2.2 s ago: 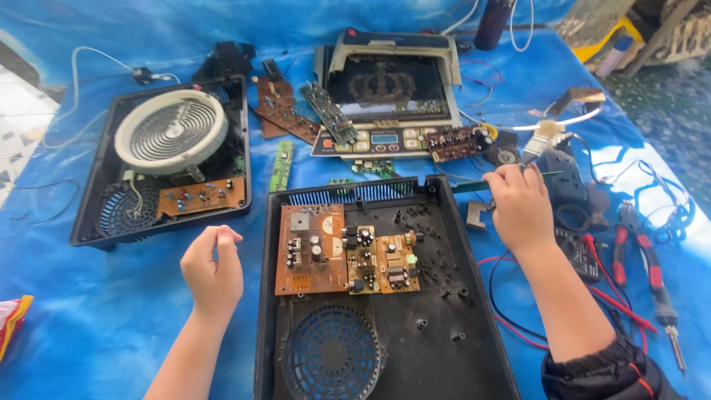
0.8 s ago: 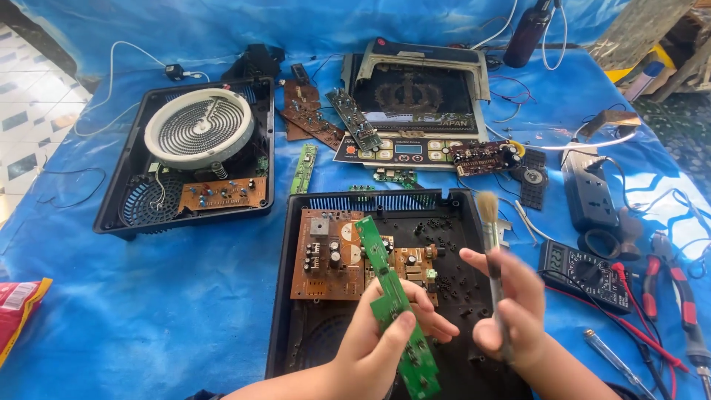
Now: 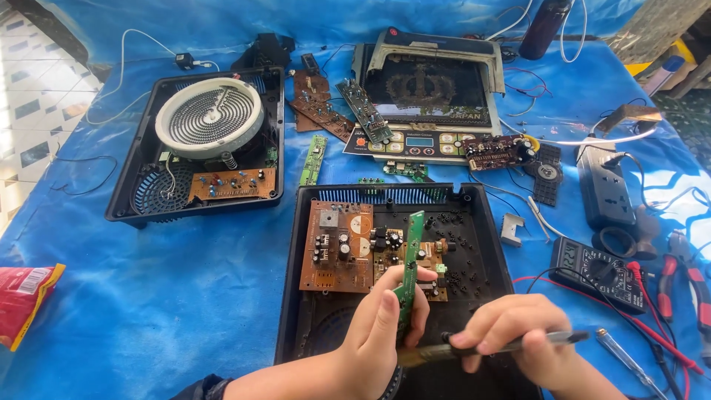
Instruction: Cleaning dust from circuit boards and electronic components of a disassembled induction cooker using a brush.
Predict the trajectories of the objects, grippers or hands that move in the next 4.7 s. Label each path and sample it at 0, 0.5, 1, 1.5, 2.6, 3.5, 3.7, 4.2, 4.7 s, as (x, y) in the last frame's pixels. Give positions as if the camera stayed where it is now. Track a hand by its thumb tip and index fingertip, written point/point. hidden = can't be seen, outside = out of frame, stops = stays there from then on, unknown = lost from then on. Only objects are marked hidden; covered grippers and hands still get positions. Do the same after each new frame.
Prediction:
long green circuit board with buttons: (408, 283) (377, 282) (373, 281) (380, 293) (387, 310) (380, 322) (374, 317) (367, 314) (383, 323)
black-handled paintbrush: (489, 347) (480, 329) (491, 361) (472, 345) (466, 320) (461, 332) (466, 390) (472, 362) (469, 342)
left hand: (390, 288)/(433, 273) (360, 271)/(398, 257) (349, 261)/(387, 255) (360, 261)/(391, 262) (379, 263)/(392, 271) (357, 253)/(416, 267) (342, 252)/(395, 264) (347, 251)/(381, 263) (365, 254)/(411, 280)
right hand: (531, 332)/(492, 356) (518, 356)/(485, 340) (548, 356)/(492, 375) (540, 358)/(471, 354) (530, 366)/(472, 355) (535, 359)/(464, 368) (529, 392)/outside (573, 385)/(485, 394) (536, 376)/(466, 374)

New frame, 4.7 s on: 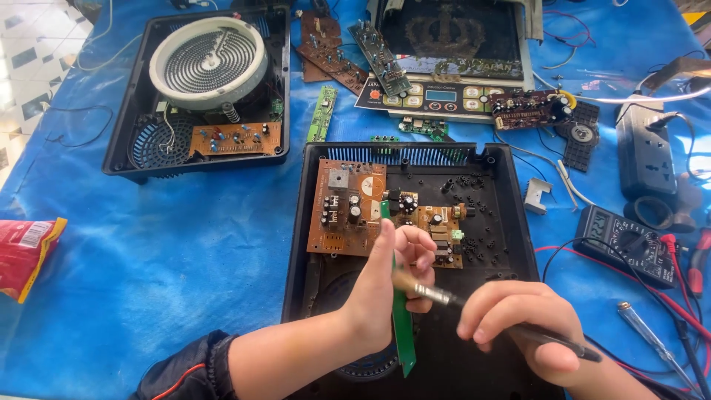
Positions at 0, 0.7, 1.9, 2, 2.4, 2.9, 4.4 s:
long green circuit board with buttons: (397, 289) (392, 277) (401, 280) (400, 280) (399, 277) (397, 277) (401, 250)
black-handled paintbrush: (491, 314) (494, 297) (497, 295) (491, 307) (509, 319) (491, 309) (512, 310)
left hand: (381, 218)/(428, 247) (374, 212)/(404, 234) (371, 215)/(420, 229) (377, 220)/(417, 234) (374, 216)/(422, 233) (367, 215)/(413, 230) (378, 231)/(393, 194)
right hand: (571, 356)/(484, 345) (494, 319)/(480, 304) (515, 320)/(507, 303) (496, 328)/(484, 316) (517, 317)/(505, 306) (502, 333)/(495, 332) (584, 342)/(516, 330)

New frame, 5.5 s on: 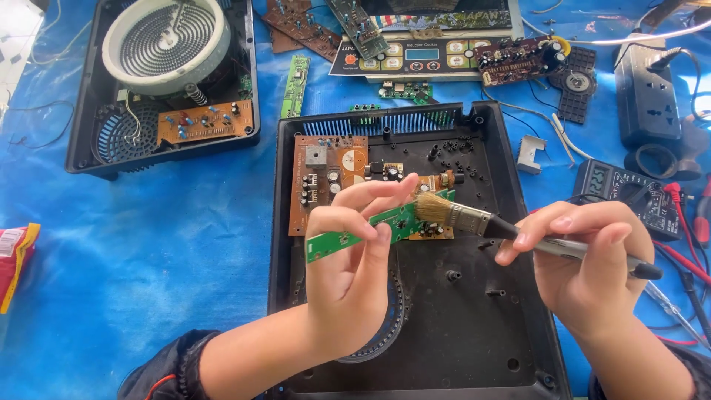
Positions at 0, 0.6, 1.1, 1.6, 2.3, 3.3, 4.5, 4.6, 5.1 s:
long green circuit board with buttons: (381, 226) (398, 210) (410, 218) (410, 216) (407, 209) (407, 210) (406, 203) (410, 208) (410, 209)
black-handled paintbrush: (533, 237) (557, 233) (570, 213) (568, 219) (575, 228) (591, 217) (579, 238) (565, 247) (588, 223)
left hand: (391, 229)/(373, 224) (397, 230)/(360, 225) (403, 239)/(363, 233) (400, 233)/(361, 226) (394, 230)/(356, 217) (401, 230)/(369, 225) stops
right hand: (613, 233)/(564, 231) (658, 243)/(603, 232) (693, 197)/(639, 206) (693, 196)/(630, 215) (708, 213)/(631, 228) outside/(674, 205) (683, 259)/(639, 220) (683, 265)/(613, 245) (674, 262)/(650, 222)

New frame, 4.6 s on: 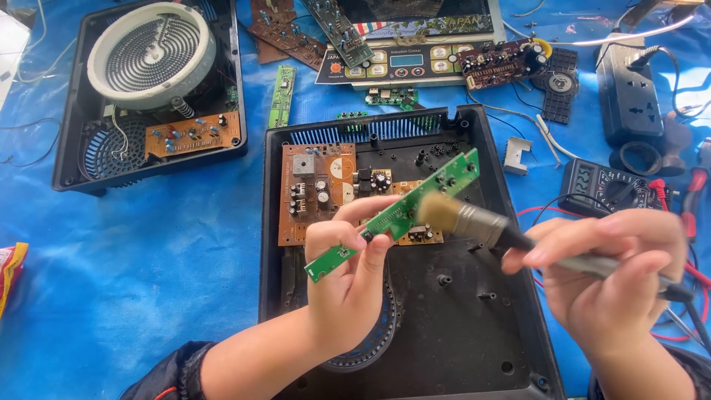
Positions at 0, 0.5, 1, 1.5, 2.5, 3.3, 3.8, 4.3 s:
long green circuit board with buttons: (396, 217) (395, 218) (435, 263) (417, 293) (416, 259) (400, 257) (381, 243) (368, 243)
black-handled paintbrush: (550, 250) (571, 225) (571, 241) (565, 248) (545, 252) (506, 266) (498, 331) (462, 314)
left hand: (385, 244)/(358, 240) (386, 244)/(359, 237) (410, 239)/(418, 212) (430, 264)/(445, 232) (417, 260)/(444, 217) (396, 229)/(417, 191) (374, 228)/(374, 173) (360, 224)/(373, 179)
right hand: (662, 265)/(597, 246) (654, 262)/(632, 222) (710, 242)/(655, 205) (663, 262)/(610, 245) (606, 256)/(573, 239) (549, 304)/(511, 302) (521, 352)/(495, 365) (497, 367)/(463, 375)

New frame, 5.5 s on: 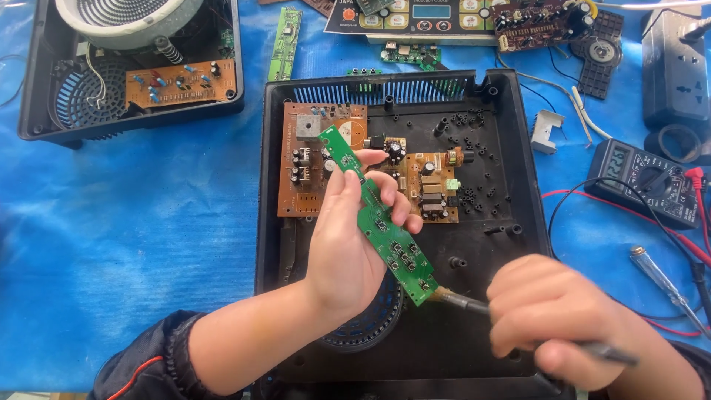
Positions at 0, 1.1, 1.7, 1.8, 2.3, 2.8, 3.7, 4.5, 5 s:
long green circuit board with buttons: (379, 217) (377, 211) (379, 217) (378, 216) (397, 231) (388, 227) (373, 217) (404, 239) (411, 258)
black-handled paintbrush: (528, 323) (515, 284) (540, 310) (548, 313) (520, 297) (528, 307) (498, 319) (498, 298) (505, 295)
left hand: (352, 171)/(378, 153) (349, 169)/(387, 143) (348, 172)/(386, 163) (347, 167)/(381, 158) (378, 182)/(412, 161) (376, 182)/(402, 155) (354, 172)/(376, 150) (394, 199)/(440, 163) (394, 201)/(459, 174)
right hand: (531, 347)/(517, 365) (559, 310)/(518, 323) (555, 308)/(520, 336) (570, 317)/(531, 335) (551, 341)/(515, 346) (579, 374)/(531, 366) (499, 375)/(490, 373) (499, 368)/(487, 361) (562, 383)/(503, 369)

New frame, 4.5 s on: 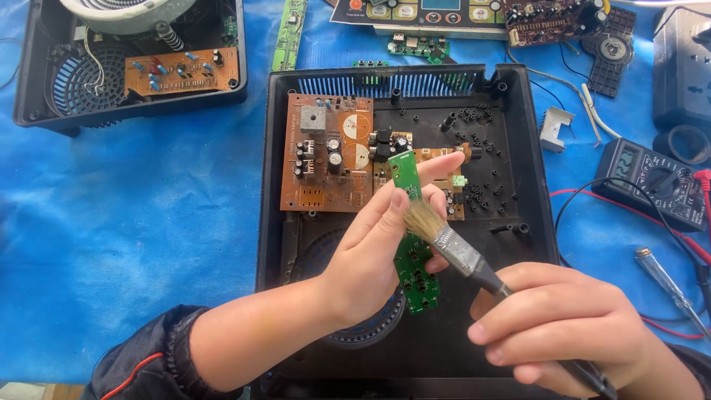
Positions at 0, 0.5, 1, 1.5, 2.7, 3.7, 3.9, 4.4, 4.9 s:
long green circuit board with buttons: (413, 234) (420, 254) (425, 256) (430, 251) (416, 234) (444, 286) (477, 266) (541, 186) (512, 183)
black-handled paintbrush: (509, 298) (517, 295) (543, 314) (520, 266) (520, 342) (560, 257) (527, 262) (606, 174) (561, 152)
left hand: (405, 192)/(453, 155) (405, 195)/(472, 168) (421, 208)/(480, 173) (422, 208)/(438, 190) (390, 185)/(406, 129) (504, 390)/(537, 378) (490, 373)/outside (547, 269)/(594, 285) (445, 217)/(464, 181)
right hand: (509, 370)/(495, 362) (579, 390)/(511, 370) (693, 359)/(561, 369) (465, 328)/(484, 302) outside/(506, 394) (543, 310)/(571, 261) (502, 288)/(497, 271) (576, 190)/(539, 163) (555, 188)/(509, 150)

